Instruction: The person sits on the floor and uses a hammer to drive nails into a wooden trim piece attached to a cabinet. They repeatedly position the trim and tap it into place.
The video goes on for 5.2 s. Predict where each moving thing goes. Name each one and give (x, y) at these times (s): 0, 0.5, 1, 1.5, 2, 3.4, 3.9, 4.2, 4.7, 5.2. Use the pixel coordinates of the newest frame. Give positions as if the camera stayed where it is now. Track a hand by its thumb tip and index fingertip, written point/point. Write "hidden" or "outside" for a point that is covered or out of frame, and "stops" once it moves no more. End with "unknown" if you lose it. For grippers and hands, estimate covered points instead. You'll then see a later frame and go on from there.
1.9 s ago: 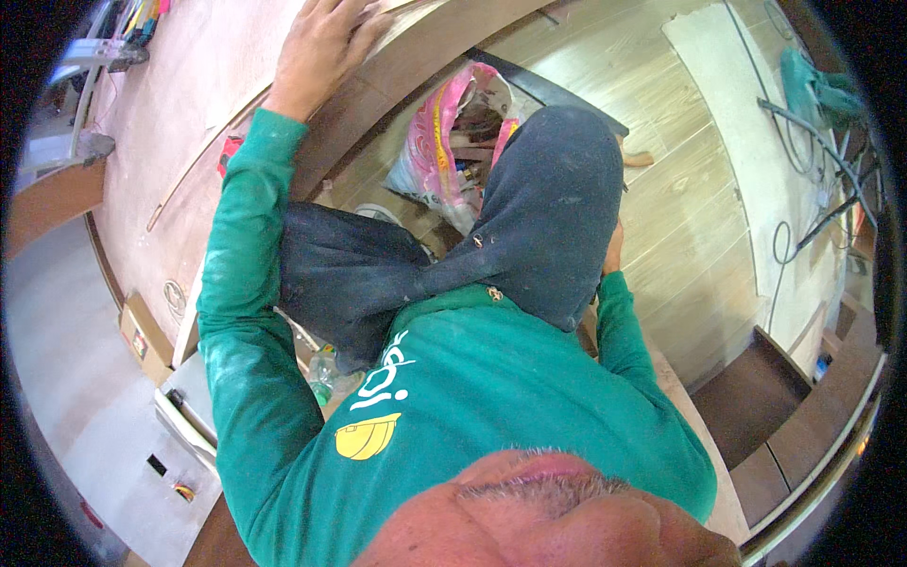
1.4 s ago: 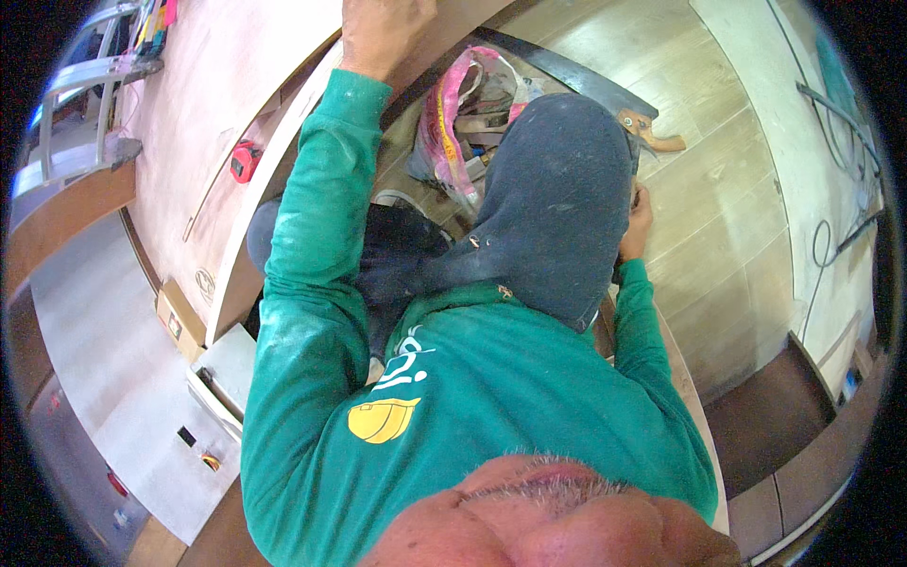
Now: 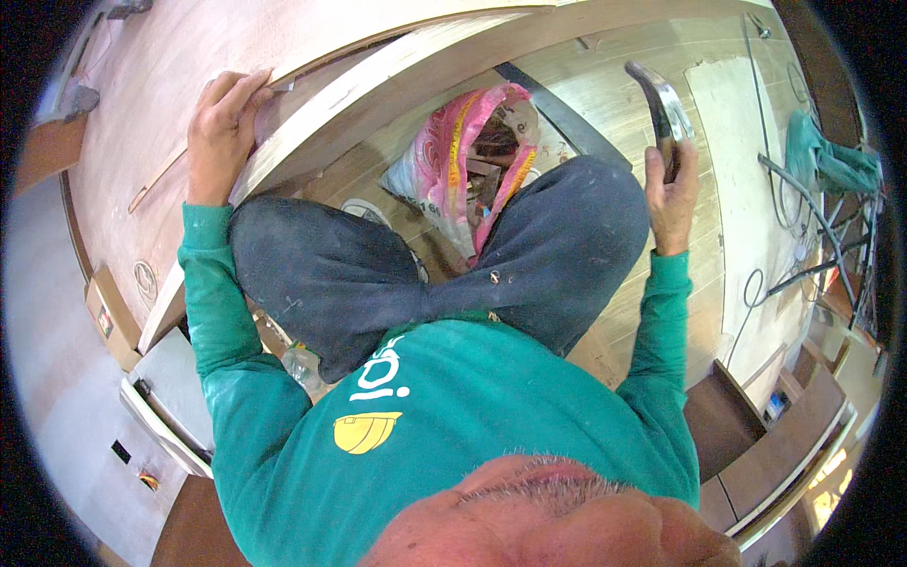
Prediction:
claw hammer: (666, 135) (627, 62) (626, 64) (641, 156) (663, 189) (674, 210) (710, 219) (741, 180) (633, 65) (640, 84)
thin wooden trim strip: (305, 68) (316, 60) (301, 66) (276, 79) (167, 280) (167, 280) (167, 280) (212, 230) (276, 170) (307, 140)
left hand: (265, 91)/(267, 71) (261, 93)/(266, 70) (257, 92)/(266, 68) (250, 98)/(249, 77) (230, 55)/(215, 46) outside outside (415, 20)/(416, 22) (433, 37)/(435, 35) (447, 38)/(448, 34)
right hand: (652, 152)/(665, 136) (636, 82)/(630, 48) (634, 76)/(630, 46) (624, 193)/(623, 181) (655, 203)/(640, 196) (671, 219)/(654, 211) (720, 217)/(701, 199) (741, 187)/(718, 168) (628, 90)/(613, 88) (641, 84)/(640, 111)

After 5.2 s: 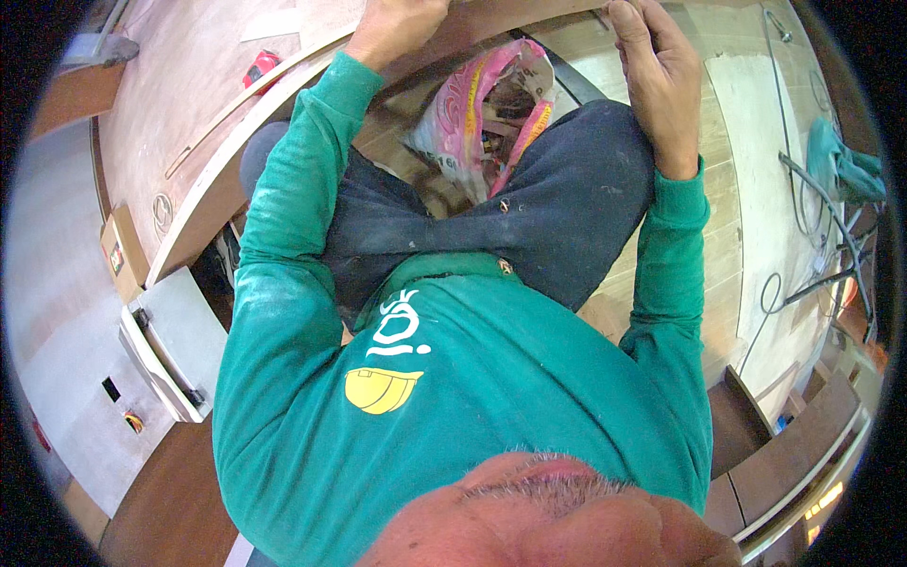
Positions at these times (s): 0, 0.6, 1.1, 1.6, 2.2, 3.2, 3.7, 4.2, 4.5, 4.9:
claw hammer: (624, 4) (605, 0) hidden hidden hidden hidden hidden hidden hidden outside
thin wooden trim strip: (333, 38) (318, 47) (308, 55) (299, 59) (295, 62) (266, 83) (267, 84) (244, 99) stops
left hand: outside outside outside outside outside outside stops
right hand: (623, 1)/(629, 30) (606, 6)/(609, 23) outside outside outside outside (557, 1)/outside outside outside outside

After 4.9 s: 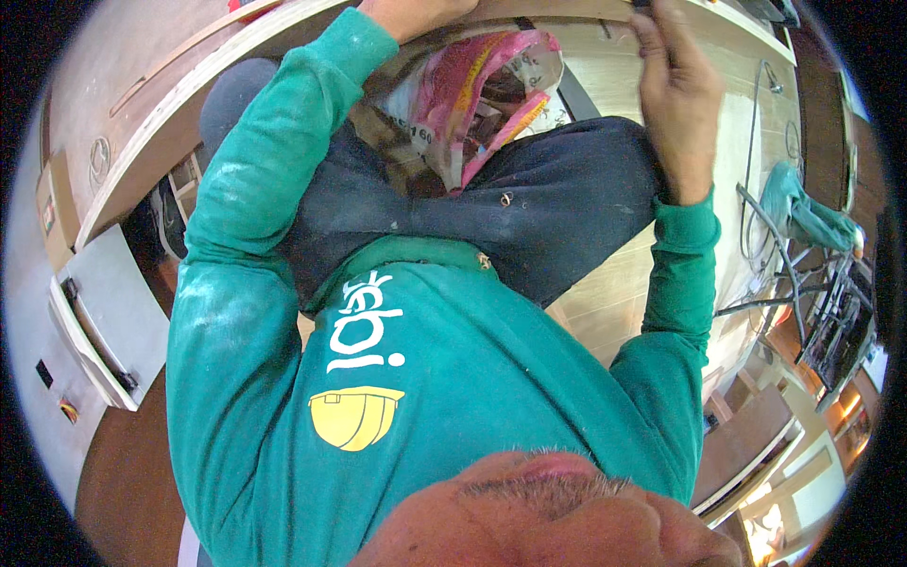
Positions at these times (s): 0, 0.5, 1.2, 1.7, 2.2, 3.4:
claw hammer: (642, 6) hidden hidden (719, 0) (701, 33) hidden
thin wooden trim strip: (241, 14) (234, 18) (229, 19) (221, 24) outside (233, 5)
right hand: (648, 18)/outside (657, 11)/outside (703, 8)/outside (703, 13)/outside (692, 27)/outside outside

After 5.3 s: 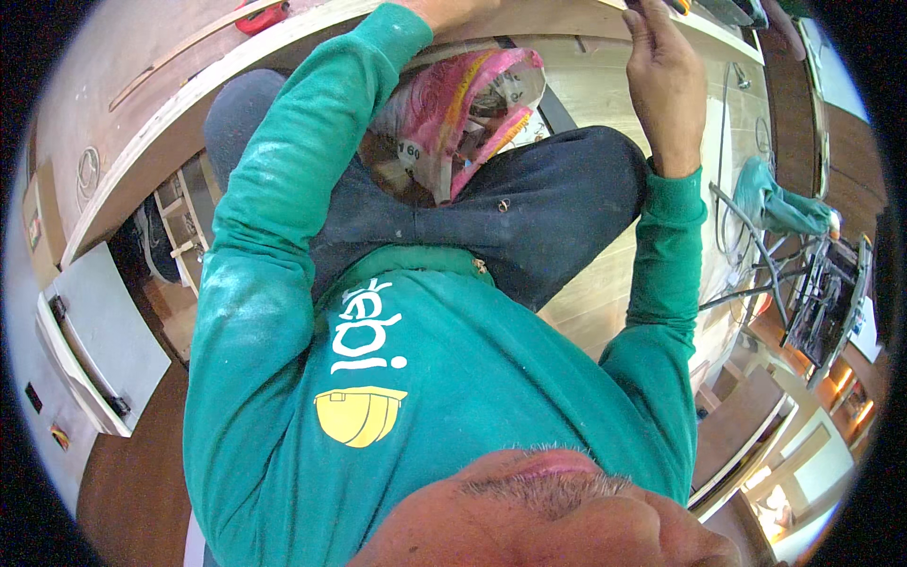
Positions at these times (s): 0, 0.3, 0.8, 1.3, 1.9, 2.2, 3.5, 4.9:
claw hammer: (636, 6) (676, 28) (733, 69) (730, 90) (726, 44) (708, 28) (662, 19) outside
thin wooden trim strip: (255, 7) outside outside outside outside outside outside outside
right hand: (638, 20)/outside (643, 20)/outside (716, 68)/(752, 74) (727, 77)/(762, 78) (710, 48)/(742, 55) (693, 34)/(730, 37) (663, 18)/outside outside

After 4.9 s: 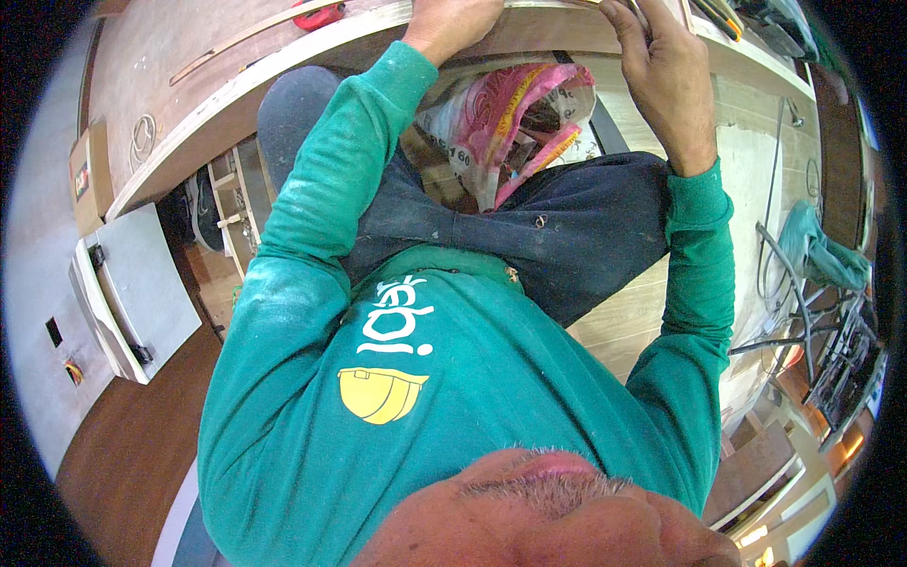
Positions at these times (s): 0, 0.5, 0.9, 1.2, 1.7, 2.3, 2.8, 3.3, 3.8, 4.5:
claw hammer: (632, 11) (637, 15) (628, 13) (600, 8) outside (602, 18) (590, 1) (607, 2) outside outside
thin wooden trim strip: (319, 6) (315, 7) (313, 9) (302, 10) outside outside outside outside outside (247, 36)
right hand: outside outside outside (605, 5)/outside (598, 9)/outside (583, 21)/(605, 4) (587, 26)/(594, 8) (601, 1)/outside outside (607, 11)/outside

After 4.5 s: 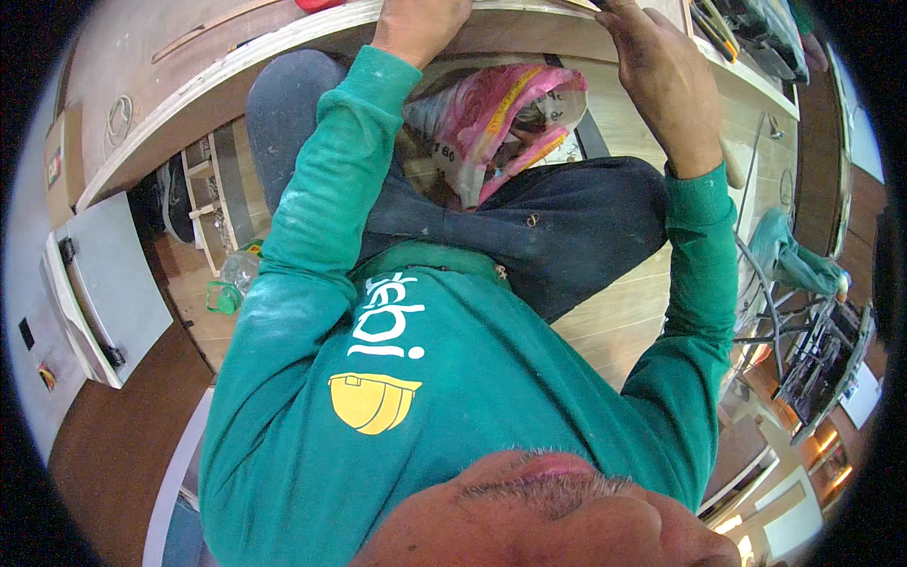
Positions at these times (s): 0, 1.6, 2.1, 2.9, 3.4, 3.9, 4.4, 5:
claw hammer: (601, 6) (673, 24) (677, 28) (657, 12) (615, 20) (611, 18) (672, 9) (658, 11)
thin wooden trim strip: (248, 10) (218, 21) (263, 13) (293, 0) (298, 2) (296, 2) (286, 3) (287, 3)
right hand: (624, 27)/outside (674, 28)/outside (676, 29)/(697, 5) (653, 32)/outside (632, 45)/outside (630, 46)/(626, 7) (672, 36)/outside (645, 42)/outside

